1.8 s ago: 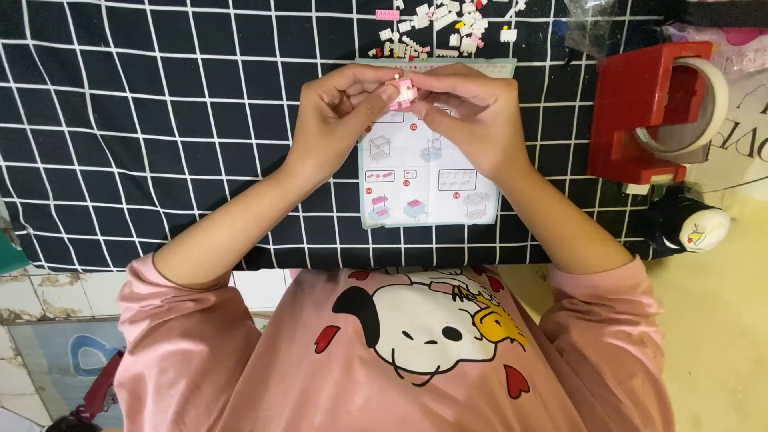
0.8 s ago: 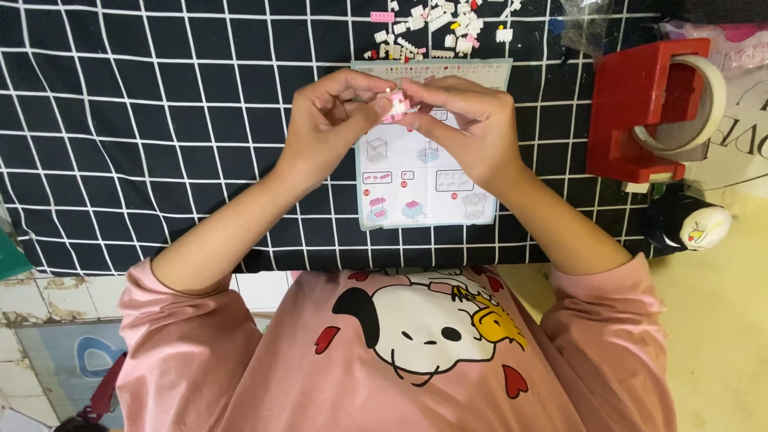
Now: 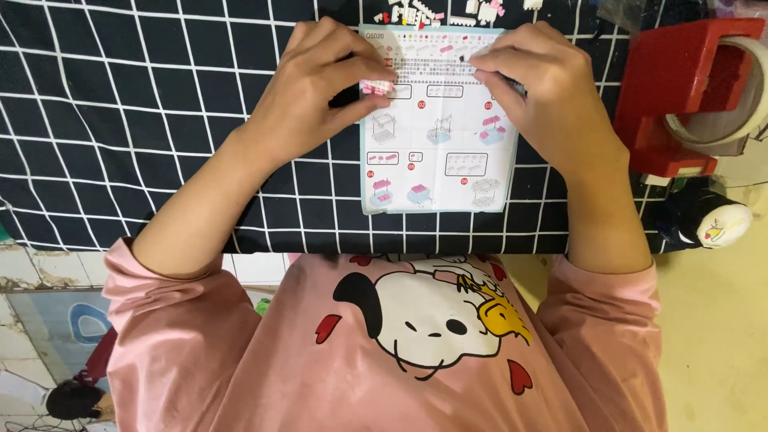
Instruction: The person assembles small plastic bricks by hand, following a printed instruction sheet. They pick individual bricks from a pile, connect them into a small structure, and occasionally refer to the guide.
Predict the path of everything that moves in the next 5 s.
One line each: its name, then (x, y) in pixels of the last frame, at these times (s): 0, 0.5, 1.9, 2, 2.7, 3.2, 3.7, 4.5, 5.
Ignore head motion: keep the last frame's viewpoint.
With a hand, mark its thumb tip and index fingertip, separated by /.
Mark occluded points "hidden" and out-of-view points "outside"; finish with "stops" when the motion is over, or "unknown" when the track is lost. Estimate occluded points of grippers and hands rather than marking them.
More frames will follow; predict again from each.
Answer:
left hand: (392, 100)/(392, 78) (388, 81)/(381, 65) (365, 38)/(371, 24) (362, 6)/(370, 6) outside outside outside (386, 111)/(380, 60) (391, 150)/(403, 132)
right hand: (476, 71)/(474, 62) (518, 46)/(519, 44) (535, 21)/(530, 20) (501, 57)/(494, 41) (493, 67)/(475, 71) (535, 30)/(508, 20) (512, 72)/(501, 60) (497, 67)/(479, 53) (502, 52)/(482, 43)

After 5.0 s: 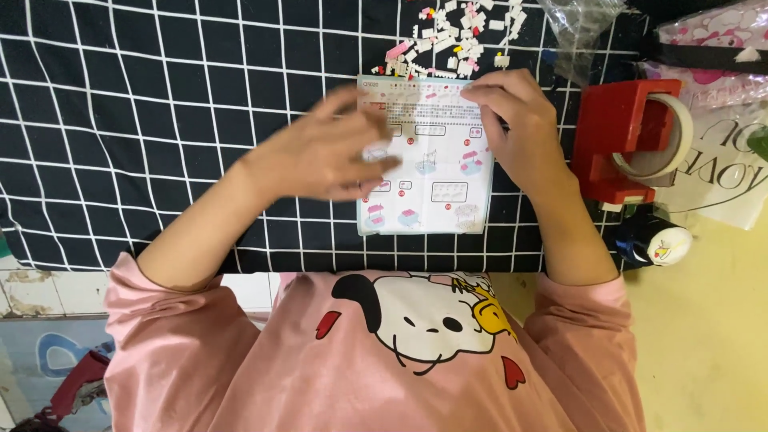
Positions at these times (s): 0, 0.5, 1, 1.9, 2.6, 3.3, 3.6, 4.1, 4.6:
left hand: (388, 178)/(398, 163) (351, 194)/(333, 189) (384, 236)/(391, 215) (384, 237)/(388, 207) (380, 238)/(388, 205) (385, 239)/(355, 213) (364, 222)/(317, 175) (335, 176)/(304, 149) (354, 208)/(322, 174)
right hand: (480, 99)/(464, 91) (481, 98)/(466, 92) (484, 98)/(467, 93) (496, 83)/(478, 78) (490, 67)/(476, 64) (494, 72)/(478, 67) stops

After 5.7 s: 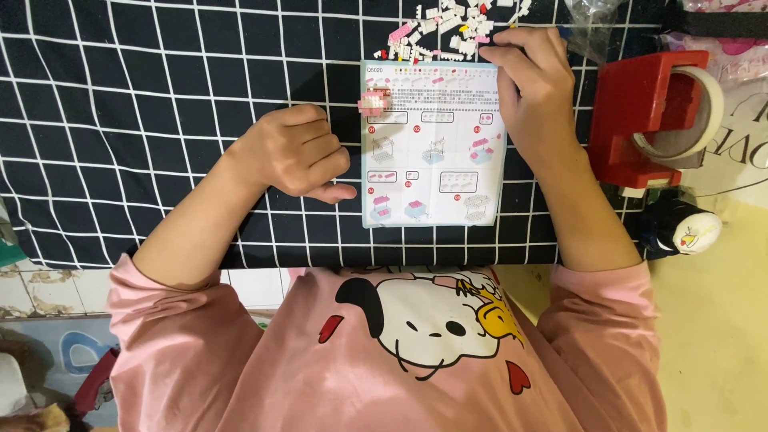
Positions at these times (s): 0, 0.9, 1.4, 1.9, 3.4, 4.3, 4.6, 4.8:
left hand: (354, 196)/(325, 161) (388, 166)/(393, 99) (384, 164)/(395, 90) (386, 162)/(394, 85) stops
right hand: (502, 52)/(484, 48) outside outside outside outside (451, 52)/(453, 54) (436, 52)/(437, 54) (434, 48)/(440, 52)

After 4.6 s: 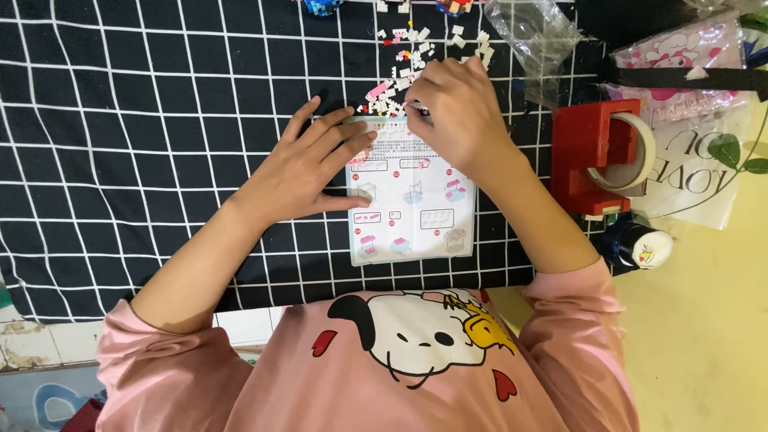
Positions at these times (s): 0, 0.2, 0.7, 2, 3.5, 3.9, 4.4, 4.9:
left hand: (372, 201)/(372, 138) (373, 200)/(373, 138) (371, 203)/(374, 137) (373, 195)/(371, 134) (379, 23)/(389, 36) (393, 28)/(388, 29) (392, 27)/(397, 17) (393, 139)/(403, 127)
right hand: (411, 103)/(412, 105) (409, 100)/(415, 102) (428, 168)/(429, 167) (432, 146)/(432, 148) (469, 115)/(462, 106) (472, 115)/(465, 104) (471, 115)/(466, 104) (467, 123)/(461, 115)

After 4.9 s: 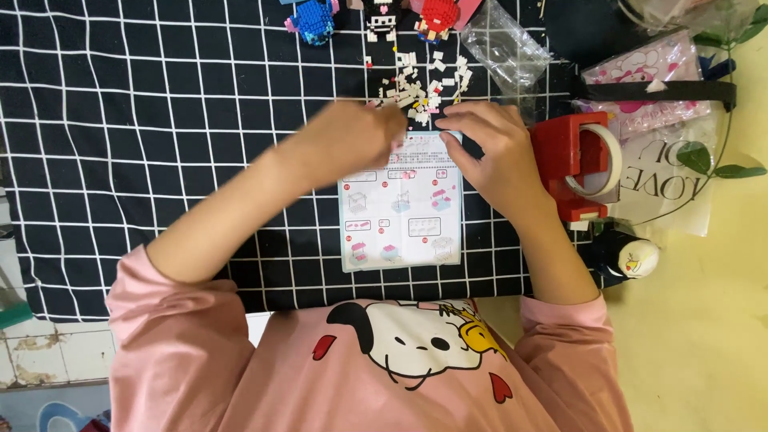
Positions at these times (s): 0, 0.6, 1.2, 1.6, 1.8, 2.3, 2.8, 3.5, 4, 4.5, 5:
left hand: (381, 150)/(391, 139) (384, 176)/(396, 162) (355, 159)/(355, 142) (336, 142)/(336, 132) (332, 128)/(352, 120) (359, 150)/(367, 124) (357, 107)/(364, 121) (367, 182)/(365, 186) (338, 165)/(321, 151) (344, 171)/(341, 151) (347, 174)/(345, 149)
right hand: (446, 133)/(439, 126) (421, 178)/(412, 171) (409, 180)/(397, 177) (447, 110)/(434, 104) (438, 120)/(424, 125) (427, 133)/(405, 132) (481, 95)/(472, 85) (465, 97)/(458, 98) (453, 93)/(455, 96) (434, 167)/(434, 170) (410, 194)/(415, 197)

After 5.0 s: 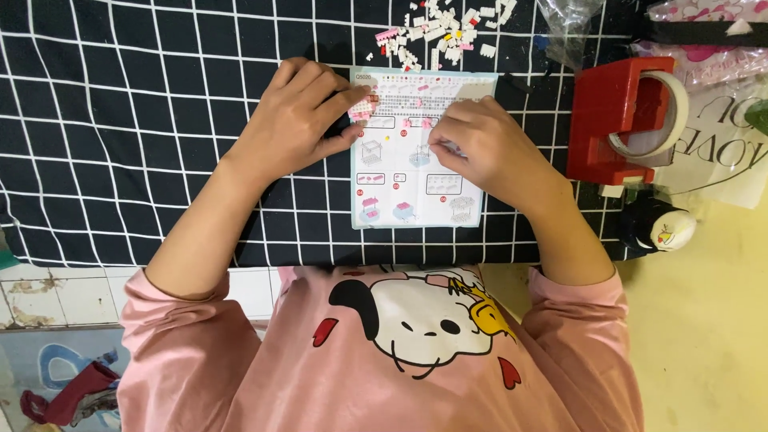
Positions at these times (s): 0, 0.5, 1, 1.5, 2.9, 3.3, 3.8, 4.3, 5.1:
pink and white brick assembly: (361, 110) (365, 111) (378, 129) (385, 139) (380, 155) (381, 155) (381, 154) (383, 148) (374, 120)
tiny yellow brick: hidden hidden hidden (399, 141) (392, 156) (392, 155) (391, 153) (391, 151) (389, 119)
left hand: (365, 120)/(364, 90) (368, 124)/(371, 89) (385, 152)/(375, 112) (383, 149)/(378, 125) (381, 166)/(386, 142) (380, 166)/(386, 144) (380, 170)/(387, 145) (381, 157)/(393, 123) (356, 108)/(376, 98)
right hand: (433, 148)/(438, 152) (431, 146)/(436, 151) (411, 138)/(406, 139) (407, 139)/(403, 141) (400, 152)/(395, 153) (398, 159)/(393, 155) (397, 162)/(389, 157) (398, 156)/(393, 145) (413, 140)/(408, 125)

